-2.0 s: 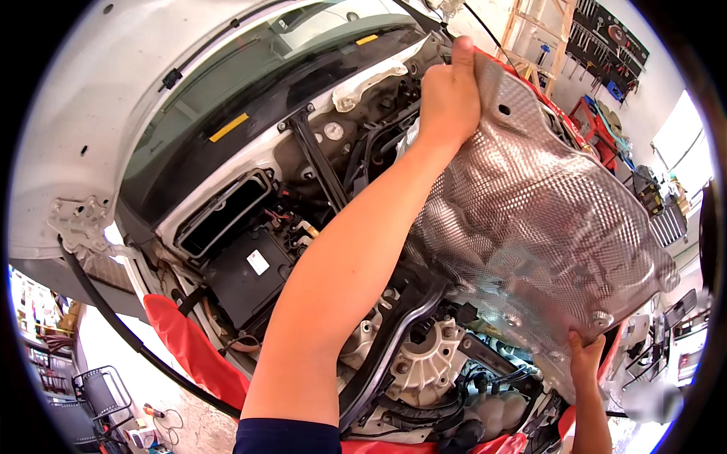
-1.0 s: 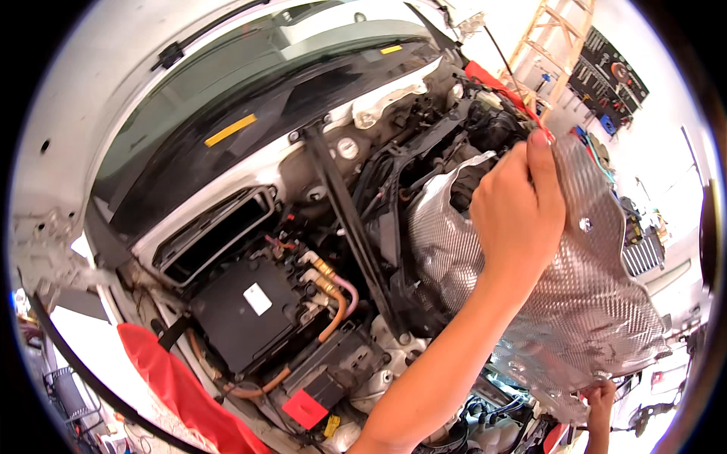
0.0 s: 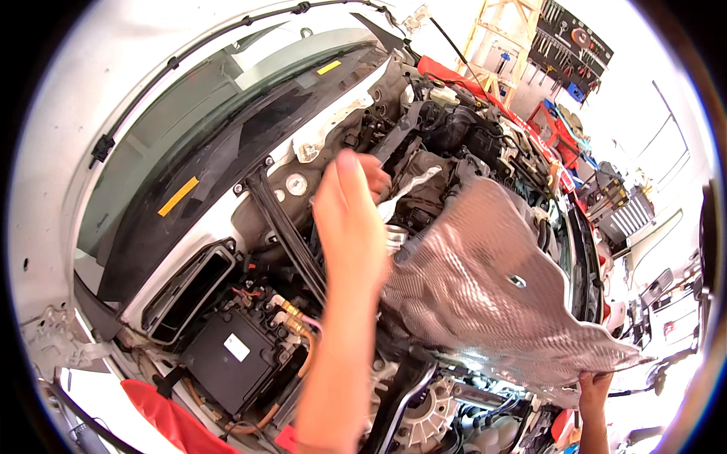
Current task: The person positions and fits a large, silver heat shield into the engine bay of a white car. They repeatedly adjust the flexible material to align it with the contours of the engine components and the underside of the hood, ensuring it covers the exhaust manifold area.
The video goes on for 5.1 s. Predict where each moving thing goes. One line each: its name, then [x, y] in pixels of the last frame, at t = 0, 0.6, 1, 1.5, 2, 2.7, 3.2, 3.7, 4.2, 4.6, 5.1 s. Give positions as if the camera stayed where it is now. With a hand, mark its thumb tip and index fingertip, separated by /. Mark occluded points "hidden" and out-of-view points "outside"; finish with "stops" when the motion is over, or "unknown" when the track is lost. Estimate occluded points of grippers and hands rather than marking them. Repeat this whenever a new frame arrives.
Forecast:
large silver embossed heat shield: [488, 295] [486, 377] [522, 382] [549, 363] [546, 381] [544, 381] [518, 369] [529, 380] [528, 392] [447, 402] [550, 353]
left hand: [361, 153]/[381, 173] [358, 214]/[340, 198] [337, 203]/[324, 190] [329, 198]/[314, 187] [319, 181]/[299, 170] [335, 190]/[305, 168] [321, 179]/[288, 153] [315, 181]/[285, 171] [280, 155]/[262, 153] [209, 109]/[247, 111] outside/[295, 24]
right hand: [581, 371]/[587, 360] [552, 398]/[549, 378] [542, 398]/[540, 375] [548, 383]/[547, 372] [561, 411]/[552, 397] [566, 409]/[566, 406] [565, 415]/[553, 411] [561, 426]/[558, 419] [570, 431]/[569, 418] [566, 409]/[568, 393] [607, 394]/[621, 379]

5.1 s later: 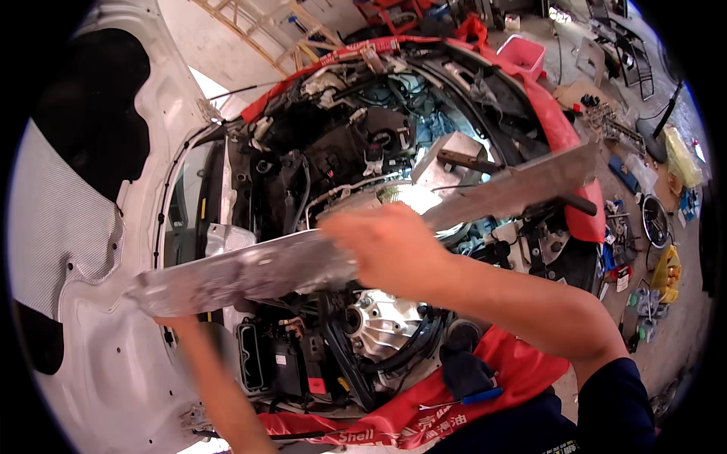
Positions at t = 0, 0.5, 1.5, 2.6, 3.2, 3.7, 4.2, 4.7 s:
large silver embossed heat shield: [318, 252] [118, 145] hidden [167, 440] outside outside outside outside

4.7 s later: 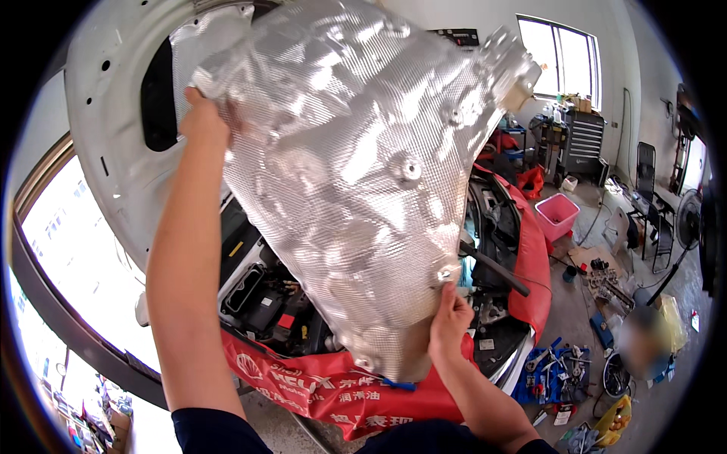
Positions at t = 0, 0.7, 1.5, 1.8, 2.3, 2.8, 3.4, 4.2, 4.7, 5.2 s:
large silver embossed heat shield: [358, 170] [374, 142] [383, 153] [364, 176] [338, 235] [345, 233] [352, 243] [377, 292] [377, 283] [365, 280]
left hand: [190, 85]/[208, 105] [232, 45]/[254, 73] [295, 96]/[318, 114] [283, 144]/[293, 146] [261, 213]/[280, 222] [256, 218]/[264, 226] [253, 214]/[258, 218] [222, 196]/[219, 200] [245, 211]/[243, 209] [198, 193]/[193, 192]
right hand: [450, 284]/[443, 313] [527, 193]/[560, 159] [523, 159]/[520, 150] [475, 189]/[480, 187] [412, 241]/[410, 239] [383, 229]/[384, 226] [379, 227]/[381, 222] [376, 233]/[378, 220] [414, 276]/[407, 273] [398, 256]/[394, 253]

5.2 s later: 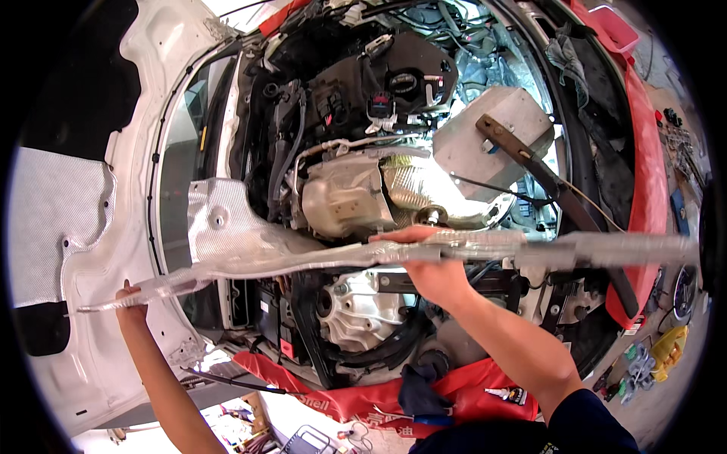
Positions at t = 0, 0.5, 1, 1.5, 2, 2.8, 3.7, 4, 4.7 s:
large silver embossed heat shield: [369, 253] [379, 249] [349, 320] [327, 307] [307, 291] [307, 307] [335, 248] [356, 261] [335, 318]
left hand: [134, 276]/[134, 269] [159, 282]/[147, 272] [159, 296]/[156, 278] [157, 303]/[148, 289] [160, 303]/[146, 290] [161, 294]/[150, 282] [153, 234]/[156, 225] [153, 248]/[151, 243] [158, 276]/[146, 265]
right hand: [397, 250]/[386, 242] [407, 255]/[394, 242] [405, 309]/[390, 285] [430, 315]/[407, 291] [424, 301]/[411, 290] [419, 305]/[404, 290] [409, 271]/[409, 267] [417, 266]/[416, 264] [411, 327]/[399, 314]

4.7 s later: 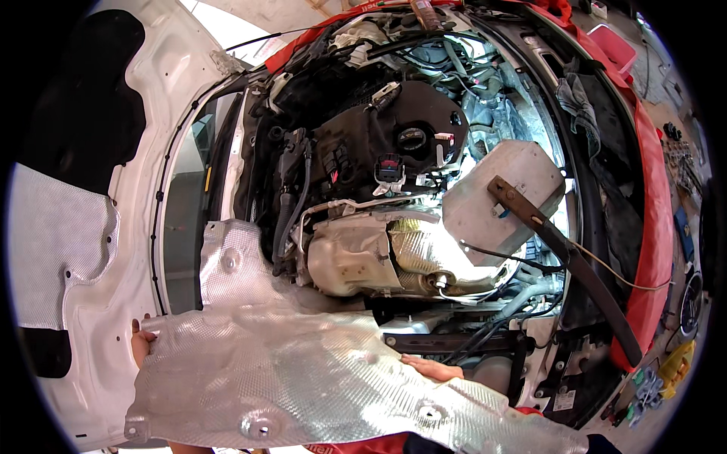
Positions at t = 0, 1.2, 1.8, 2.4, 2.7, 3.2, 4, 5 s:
large silver embossed heat shield: [329, 384] [322, 322] [256, 258] [284, 249] [284, 241] [262, 273] [241, 327] [251, 314]
left hand: [146, 332]/[134, 317] [143, 309]/[126, 291] [138, 281]/[134, 272] [157, 289]/[147, 272] [155, 280]/[149, 262] [152, 284]/[156, 278] [144, 314]/[156, 317] [235, 348]/[230, 331]
right hand: [407, 388]/[395, 376] [369, 322]/[363, 311] [379, 306]/[377, 299] [393, 300]/[392, 286] [389, 296]/[389, 284] [313, 376]/[276, 364] [428, 344]/[469, 298] [394, 352]/[385, 301]

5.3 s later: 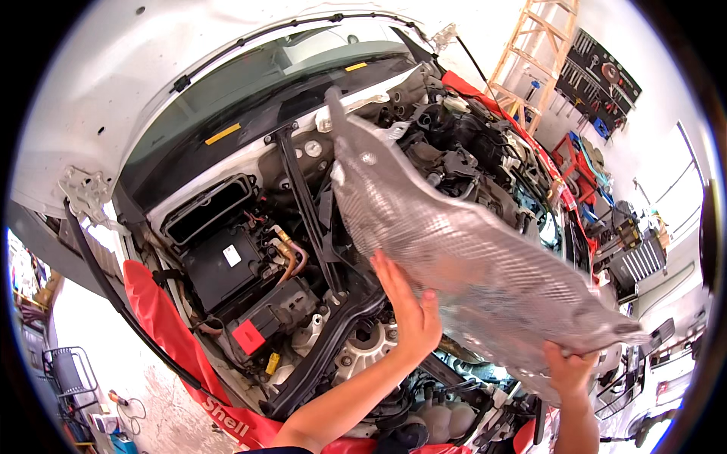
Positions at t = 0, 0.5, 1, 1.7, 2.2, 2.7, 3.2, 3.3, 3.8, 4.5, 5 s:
large silver embossed heat shield: [466, 261] [466, 257] [515, 293] [443, 334] [416, 285] [299, 345] [323, 345] [334, 347] [320, 363] [315, 366] [475, 338]
grey work lamp with long rusty handle: [541, 418] [541, 418] [541, 418] [541, 418] [541, 418] [541, 418] [594, 298] [599, 278] [492, 249] [506, 217] [491, 209]
left hand: [434, 291]/[392, 256] [438, 314]/[399, 292] [357, 26]/[351, 80] [308, 15]/[272, 53] outside outside [201, 40]/[174, 48] [209, 45]/[182, 55] outside/[192, 30] outside/[178, 18] outside/[158, 22]
right hand: [554, 349]/[575, 324] [550, 348]/[561, 329] [538, 316]/[539, 308] [538, 326]/[534, 314] [513, 401]/[525, 392] [529, 407]/[553, 396] [567, 381]/[583, 363] [564, 364]/[578, 343] [502, 321]/[511, 299] [513, 340]/[513, 324] [546, 418]/[535, 409]

